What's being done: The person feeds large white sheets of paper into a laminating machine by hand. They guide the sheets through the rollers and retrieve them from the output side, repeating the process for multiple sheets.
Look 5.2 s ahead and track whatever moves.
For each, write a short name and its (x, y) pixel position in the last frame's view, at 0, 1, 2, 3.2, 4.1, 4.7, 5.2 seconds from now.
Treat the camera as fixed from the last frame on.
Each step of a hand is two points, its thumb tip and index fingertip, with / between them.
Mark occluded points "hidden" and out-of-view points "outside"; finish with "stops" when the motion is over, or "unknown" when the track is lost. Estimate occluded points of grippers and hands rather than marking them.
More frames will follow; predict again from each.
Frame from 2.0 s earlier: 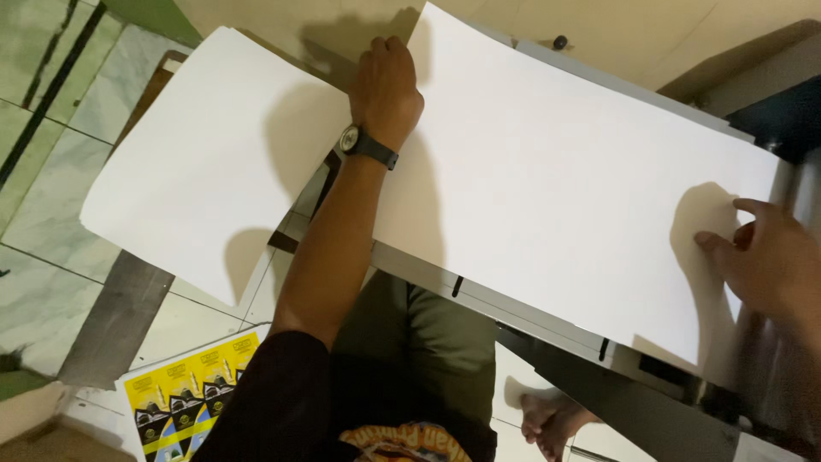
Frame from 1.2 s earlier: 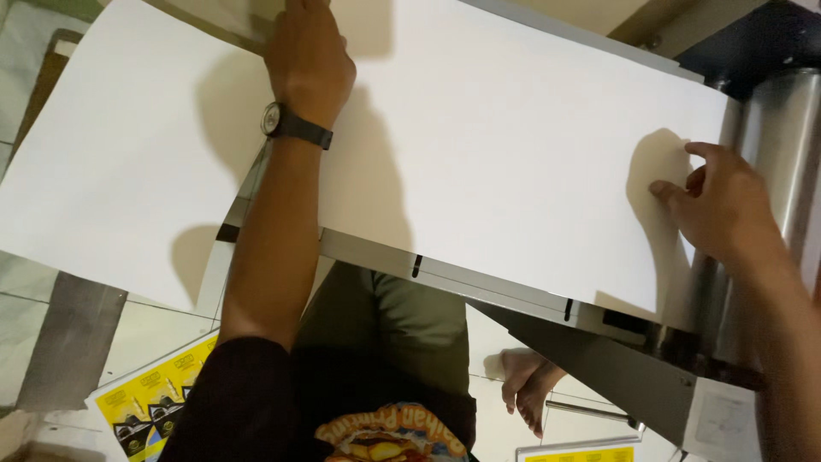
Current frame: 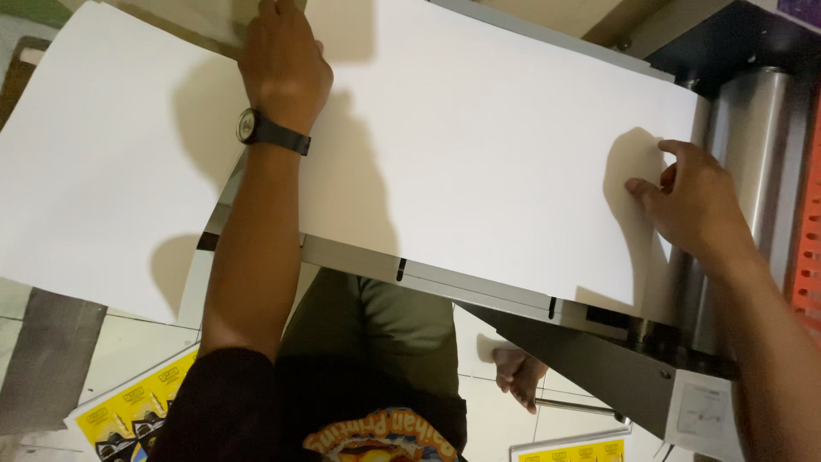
left hand: (315, 54)/(298, 32) (312, 53)/(301, 25) (312, 51)/(303, 48) (312, 49)/(295, 32) (315, 51)/(295, 30) (312, 52)/(292, 29) (312, 50)/(300, 32)

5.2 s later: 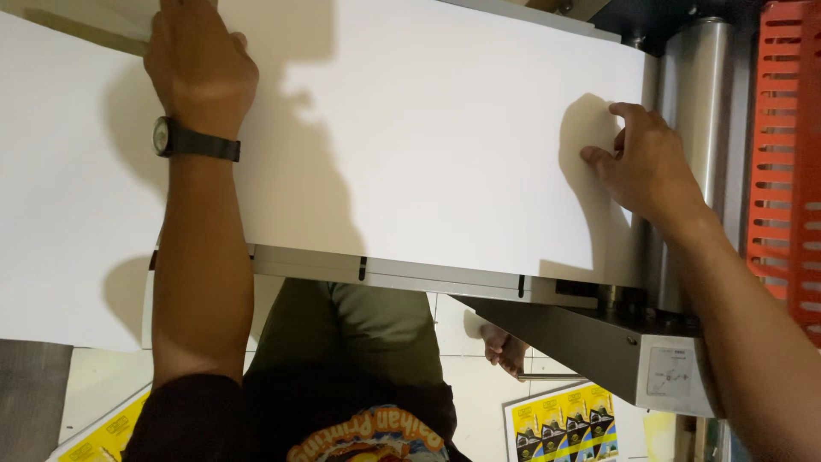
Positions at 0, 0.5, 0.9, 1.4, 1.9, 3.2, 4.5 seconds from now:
left hand: (234, 45)/(215, 26) (233, 43)/(219, 48) (232, 43)/(219, 39) (233, 45)/(218, 41) (233, 43)/(219, 42) (241, 43)/(216, 30) (414, 306)/(410, 304)
right hand: (589, 160)/(615, 116) (588, 159)/(616, 117) (589, 158)/(615, 115) (590, 158)/(615, 116) (589, 158)/(614, 115) (594, 160)/(623, 112) (519, 301)/(537, 300)

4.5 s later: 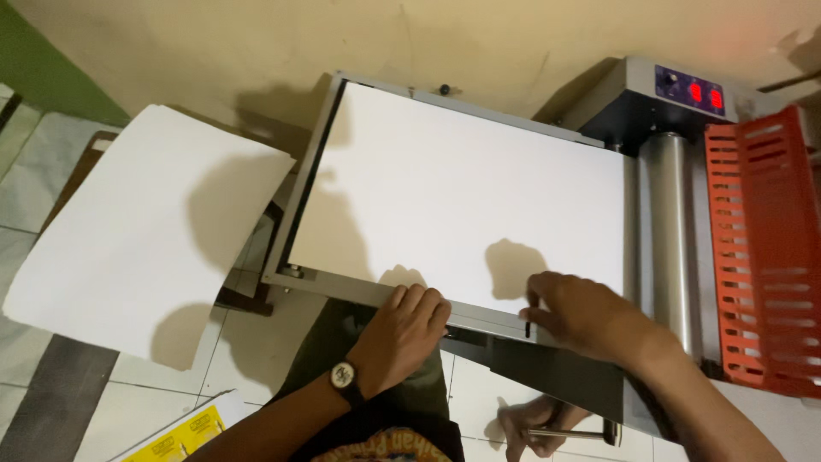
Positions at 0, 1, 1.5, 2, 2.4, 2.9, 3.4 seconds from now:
left hand: (442, 320)/(439, 317) (453, 317)/(452, 307) (458, 311)/(457, 302) (451, 311)/(458, 306) (453, 310)/(461, 307) stops
right hand: (524, 321)/(540, 324) (530, 422)/(522, 426) (519, 410)/(518, 416) (526, 398)/(522, 404) (523, 399)/(523, 408) (513, 397)/(511, 408) (513, 388)/(512, 400)

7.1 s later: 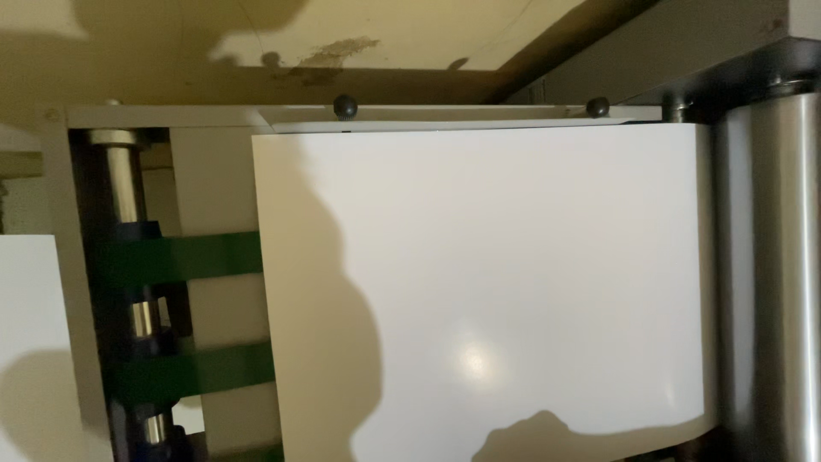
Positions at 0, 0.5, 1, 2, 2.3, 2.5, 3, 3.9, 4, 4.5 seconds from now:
large white paper sheet: (31, 349) (31, 349) (31, 349) (31, 349) outside outside outside outside outside outside

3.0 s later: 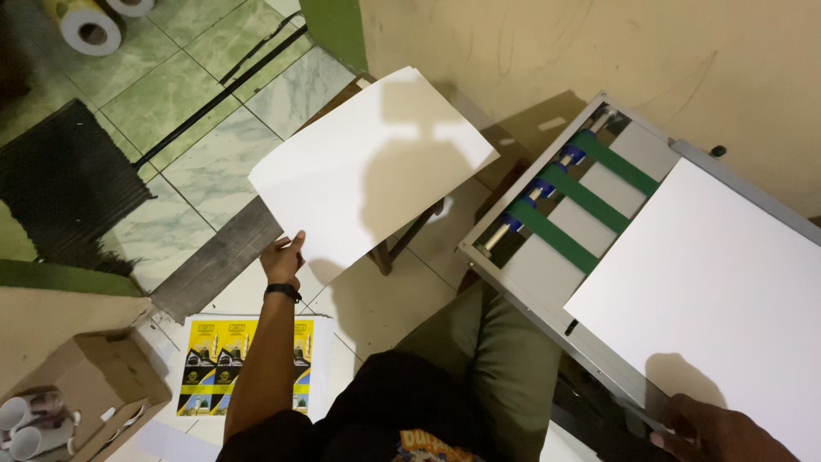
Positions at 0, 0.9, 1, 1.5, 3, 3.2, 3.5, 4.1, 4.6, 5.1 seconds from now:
large white paper sheet: (369, 172) (364, 171) (364, 169) (331, 155) (325, 105) (434, 143) (475, 201) (492, 202) (489, 183) (492, 184)
left hand: (305, 238)/(293, 245) (288, 234)/(279, 240) (291, 234)/(278, 245) (248, 227)/(226, 213) (52, 131)/(30, 43) (232, 157)/(241, 102) (346, 144)/(357, 108) (423, 105)/(418, 92) (422, 84)/(422, 72) (432, 79)/(433, 69)
right hand: (657, 442)/(675, 445) (659, 444)/(673, 443) (658, 441)/(667, 442) (642, 361)/(652, 355) outside/(788, 172) (737, 257)/(723, 226) (683, 299)/(697, 289) (687, 278)/(718, 266) (679, 276)/(692, 249) (673, 364)/(669, 350)

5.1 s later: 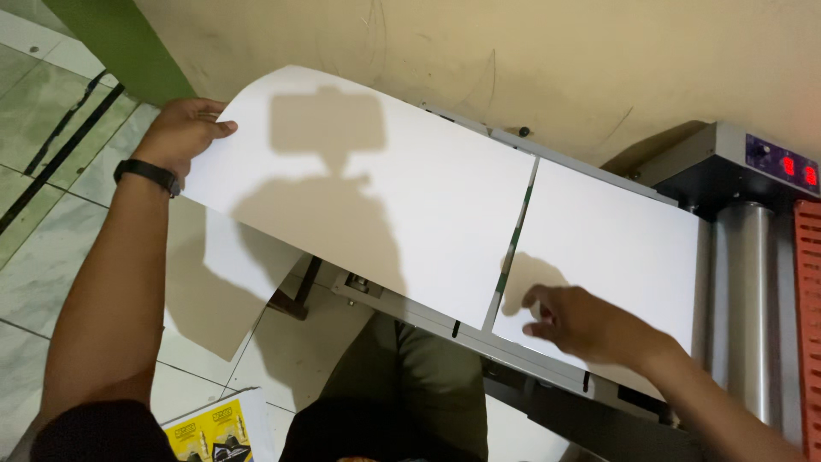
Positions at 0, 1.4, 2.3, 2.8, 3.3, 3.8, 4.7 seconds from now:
large white paper sheet: (366, 199) (390, 197) (398, 203) (402, 205) (405, 206) (409, 208) (417, 210)
left hand: (237, 133)/(235, 122) (261, 151)/(261, 134) (269, 158)/(266, 143) (274, 160)/(270, 148) (277, 159)/(272, 150) (281, 162)/(273, 151) (273, 164)/(272, 148)
right hand: (527, 337)/(525, 322) (526, 348)/(519, 314) (530, 351)/(522, 307) (534, 348)/(525, 308) (548, 341)/(550, 311) (551, 344)/(556, 316) (557, 346)/(557, 321)

